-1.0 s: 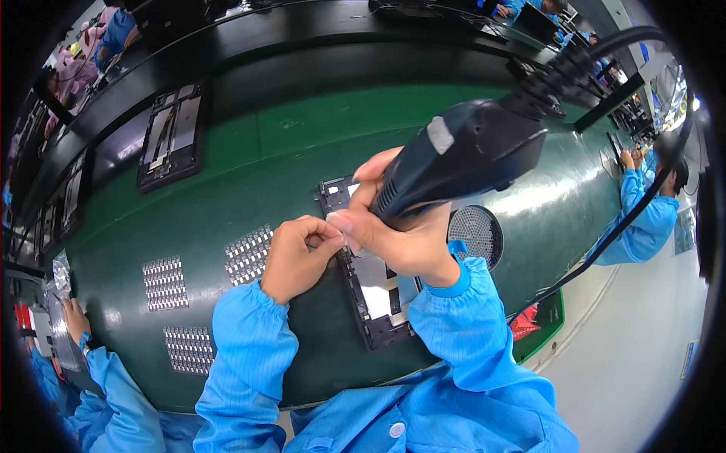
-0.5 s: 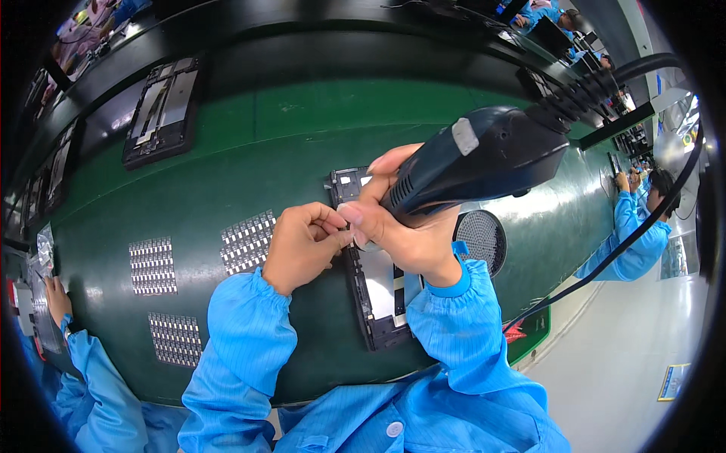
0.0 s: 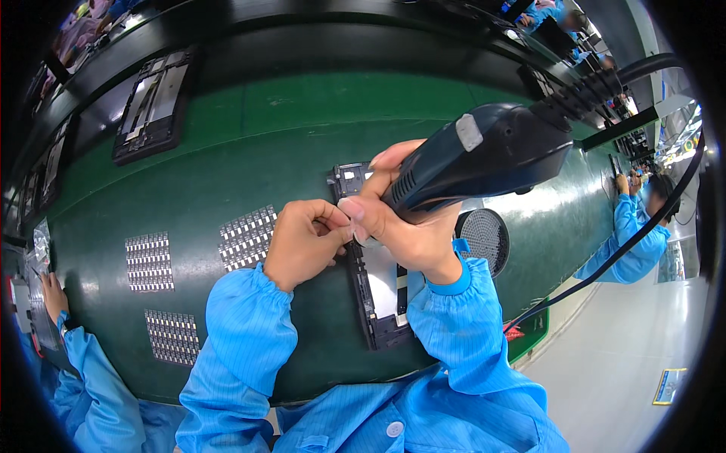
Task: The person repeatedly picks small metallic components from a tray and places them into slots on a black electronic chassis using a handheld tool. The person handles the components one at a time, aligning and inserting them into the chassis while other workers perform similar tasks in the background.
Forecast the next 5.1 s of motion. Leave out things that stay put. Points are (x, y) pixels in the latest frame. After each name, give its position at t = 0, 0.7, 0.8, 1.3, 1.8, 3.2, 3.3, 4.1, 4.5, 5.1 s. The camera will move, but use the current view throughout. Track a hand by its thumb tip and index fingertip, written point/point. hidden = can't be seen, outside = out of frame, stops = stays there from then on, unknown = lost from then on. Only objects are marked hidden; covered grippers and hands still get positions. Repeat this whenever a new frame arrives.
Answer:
corded electric screwdriver: (467, 159) (454, 180) (457, 175) (490, 196) (507, 202) (450, 129) (450, 129) (429, 154) (479, 181) (467, 195)
left hand: (352, 230)/(347, 230) (343, 229)/(345, 228) (340, 235)/(341, 227) (346, 265)/(345, 253) (342, 265)/(345, 253) (331, 256)/(323, 251) (331, 256)/(323, 251) (326, 248)/(328, 239) (334, 257)/(331, 248) (333, 258)/(327, 251)
right hand: (348, 204)/(381, 158) (332, 222)/(360, 180) (339, 218)/(371, 174) (340, 237)/(373, 189) (345, 239)/(386, 187) (338, 181)/(356, 146) (338, 181)/(358, 145) (328, 193)/(352, 161) (335, 224)/(373, 173) (326, 227)/(353, 186)

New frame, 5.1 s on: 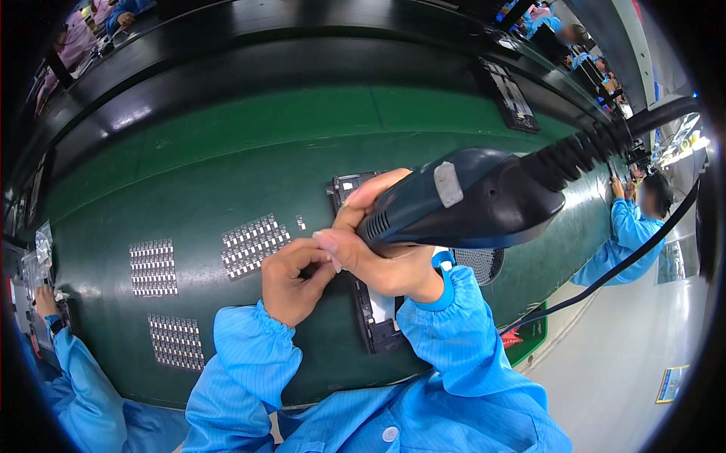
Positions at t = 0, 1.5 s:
corded electric screwdriver: (456, 204) (490, 228)
left hand: (333, 264)/(328, 258) (420, 157)/(412, 131)
right hand: (325, 234)/(350, 197) (473, 268)/(471, 249)

